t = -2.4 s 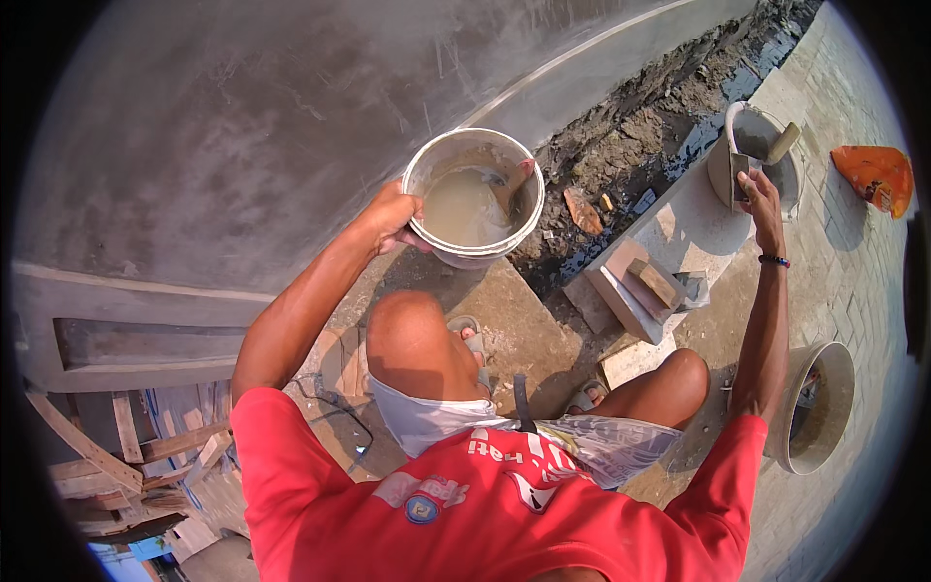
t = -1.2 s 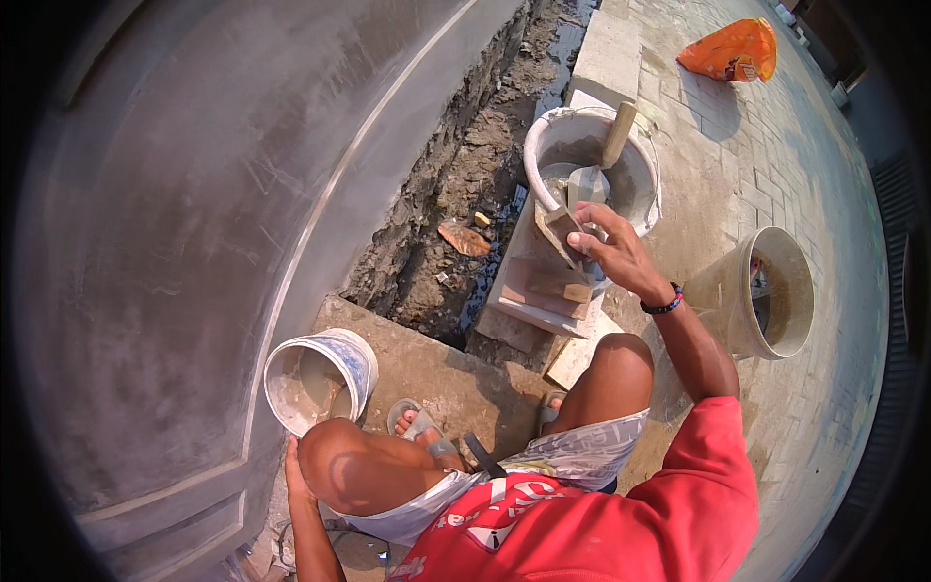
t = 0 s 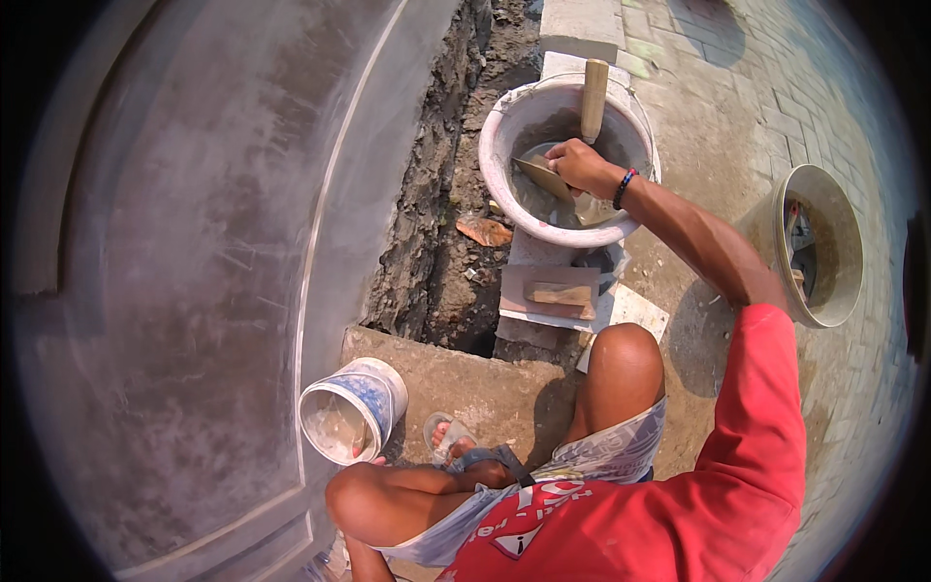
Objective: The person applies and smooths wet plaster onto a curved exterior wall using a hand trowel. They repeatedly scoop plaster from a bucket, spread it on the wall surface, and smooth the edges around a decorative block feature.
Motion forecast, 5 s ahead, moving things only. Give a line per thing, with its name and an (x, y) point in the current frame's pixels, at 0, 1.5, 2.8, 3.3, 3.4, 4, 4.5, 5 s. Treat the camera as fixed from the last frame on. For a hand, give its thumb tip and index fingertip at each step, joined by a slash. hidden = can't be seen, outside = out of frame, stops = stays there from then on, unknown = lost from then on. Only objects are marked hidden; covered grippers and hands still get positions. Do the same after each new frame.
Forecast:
small rectangular hand trowel: (543, 178) (455, 183) (52, 233) (61, 224) (65, 217) hidden (38, 296) hidden
left hand: (356, 477)/(364, 458) (391, 458)/(406, 449) (390, 443)/(409, 436) (388, 446)/(407, 439) (389, 446)/(408, 439) (346, 451)/(356, 444) (336, 439)/(343, 424) (338, 433)/(345, 416)
right hand: (551, 163)/(543, 160) (483, 175)/(438, 153) (59, 211)/(43, 238) (66, 203)/(49, 226) (71, 195)/(53, 219) unknown

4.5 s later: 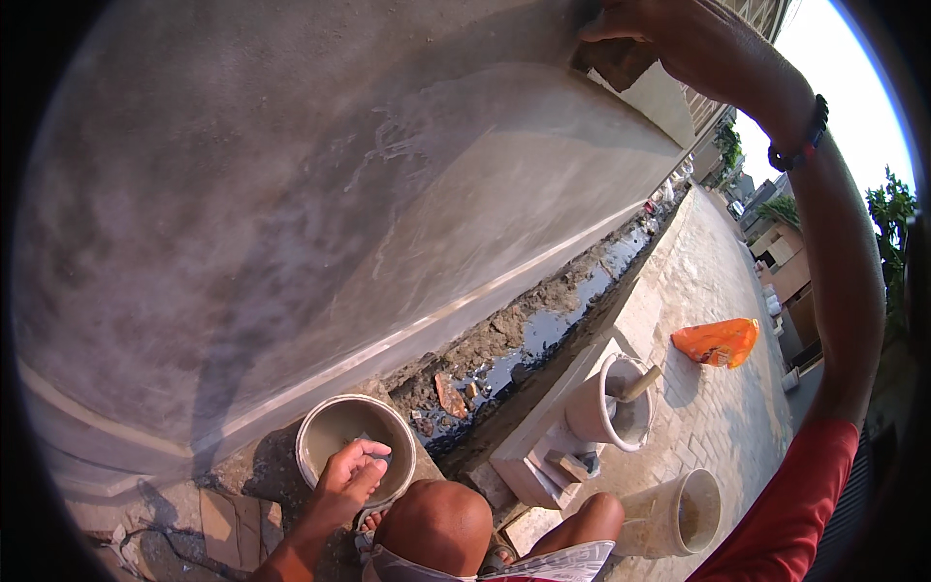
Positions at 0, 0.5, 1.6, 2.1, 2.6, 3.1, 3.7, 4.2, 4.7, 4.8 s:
small rectangular hand trowel: (617, 55) (687, 13) hidden (699, 24) (619, 117) (676, 46) (705, 60) (665, 0) outside outside
left hand: (382, 464)/(386, 454) (404, 462)/(410, 450) (418, 457)/(422, 444) (424, 459)/(428, 446) (401, 462)/(404, 448) (399, 460)/(401, 445) (389, 454)/(392, 443) (413, 442)/(418, 428) (397, 444)/(400, 431) (400, 447)/(405, 433)
right hand: (639, 25)/(600, 27) (677, 5)/(638, 0) outside (712, 25)/outside (634, 125)/(647, 90) (692, 53)/(690, 26) (721, 78)/(724, 43) outside unknown

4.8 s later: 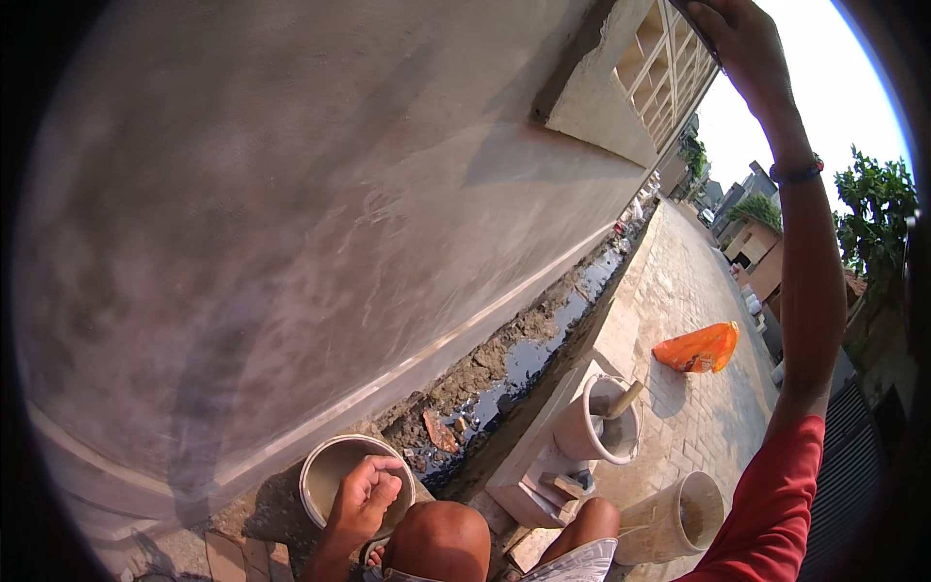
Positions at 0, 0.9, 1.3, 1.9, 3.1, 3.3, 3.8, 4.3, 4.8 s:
small rectangular hand trowel: (695, 23) (570, 121) (615, 164) (563, 117) (668, 34) (681, 24) (622, 36) (678, 17) (653, 19)
left hand: (399, 481)/(402, 468) (397, 491)/(398, 478) (385, 494)/(385, 481) (410, 486)/(413, 472) (415, 480)/(418, 469) (412, 483)/(414, 470) (410, 489)/(411, 475) (410, 486)/(413, 473) (411, 480)/(412, 468)
right hand: (698, 6)/outside (590, 146)/(589, 108) (626, 182)/(631, 146) (577, 101)/(548, 96) outside (681, 25)/outside (628, 50)/(639, 27) (690, 11)/outside (669, 13)/outside

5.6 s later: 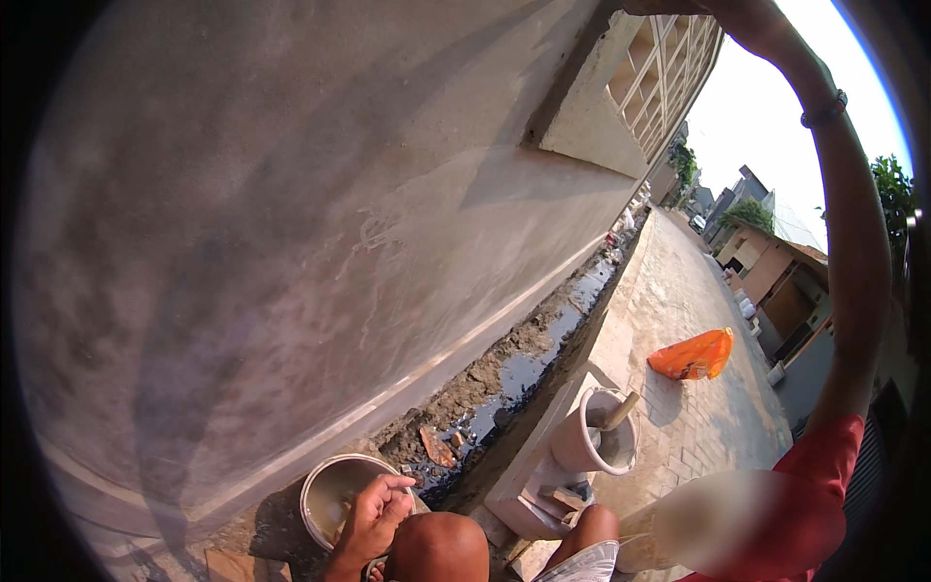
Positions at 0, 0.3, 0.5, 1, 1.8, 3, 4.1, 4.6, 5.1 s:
small rectangular hand trowel: (655, 7) (687, 18) (640, 44) (600, 177) (604, 175) (591, 82) (584, 126) (573, 222) (530, 221)
left hand: (409, 499)/(411, 485) (406, 502)/(408, 487) (401, 503)/(404, 490) (394, 505)/(395, 493) (396, 505)/(396, 492) (414, 499)/(415, 486) (408, 505)/(408, 490) (396, 508)/(397, 495) (390, 512)/(391, 499)
right hand: outside (682, 6)/outside (646, 47)/(654, 24) (617, 183)/(609, 142) (632, 190)/(623, 157) (601, 71)/(575, 70) (601, 132)/(608, 96) (598, 224)/(581, 192) (563, 231)/(540, 205)

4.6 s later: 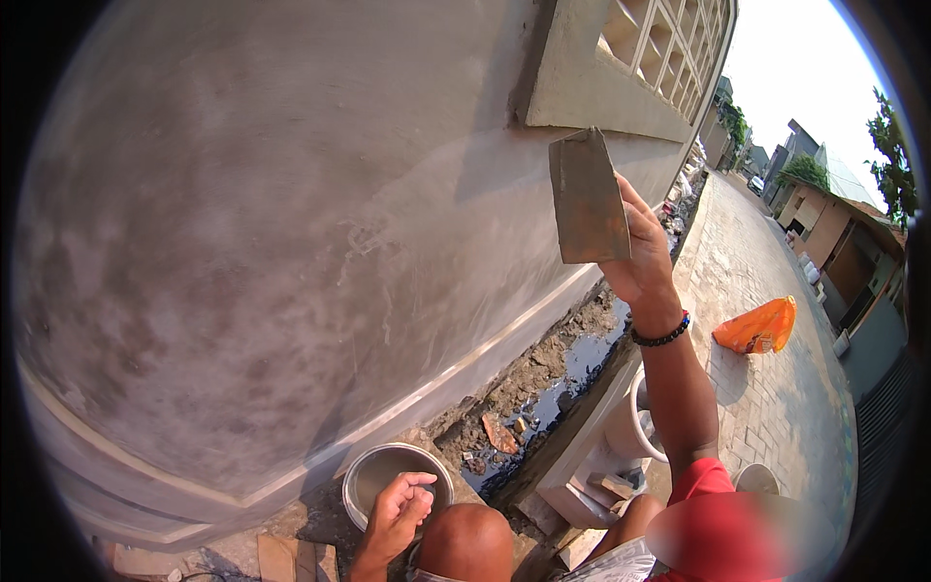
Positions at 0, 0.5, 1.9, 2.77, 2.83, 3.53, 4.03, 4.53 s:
small rectangular hand trowel: (588, 198) (541, 203) (546, 140) (561, 109) (566, 112) (562, 98) (577, 37) (563, 86)
left hand: (427, 495)/(433, 482) (423, 499)/(427, 486) (429, 498)/(432, 487) (436, 499)/(440, 485) (436, 500)/(440, 486) (451, 492)/(455, 478) stops
right hand: (612, 197)/(593, 164) (577, 209)/(551, 185) (577, 148)/(559, 128) (574, 126)/(585, 98) (580, 132)/(589, 104) (590, 74)/(546, 82) (569, 8)/(521, 9) (565, 36)/(520, 28)

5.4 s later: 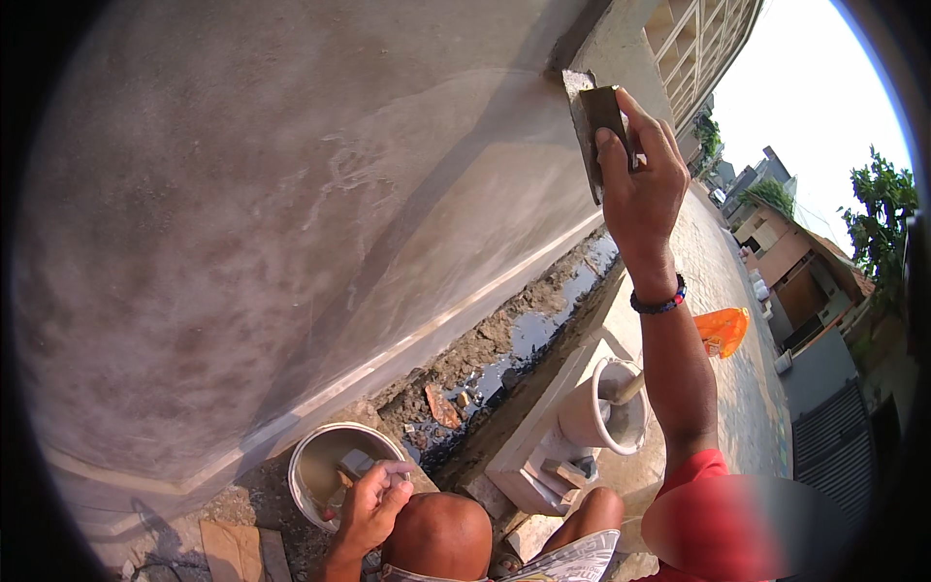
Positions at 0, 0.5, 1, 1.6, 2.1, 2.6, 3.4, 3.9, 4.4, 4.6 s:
small rectangular hand trowel: (595, 128) (602, 170) (558, 149) (597, 161) (573, 176) (572, 172) (625, 59) (588, 69) (639, 128) (636, 93)
left hand: (409, 484)/(409, 470) (405, 487)/(408, 472) (385, 499)/(385, 481) (326, 482)/(309, 452) (174, 175)/(147, 82) (179, 171)/(165, 102) (174, 168)/(171, 107) (175, 167)/(174, 101) (157, 167)/(159, 105) (150, 168)/(157, 114)
right hand: (613, 133)/(622, 94) (631, 191)/(613, 164) (572, 160)/(553, 134) (603, 178)/(593, 153) (603, 194)/(581, 156) (601, 186)/(584, 148) (654, 75)/(652, 43) (602, 96)/(620, 68) (665, 142)/(654, 113) (674, 99)/(639, 76)

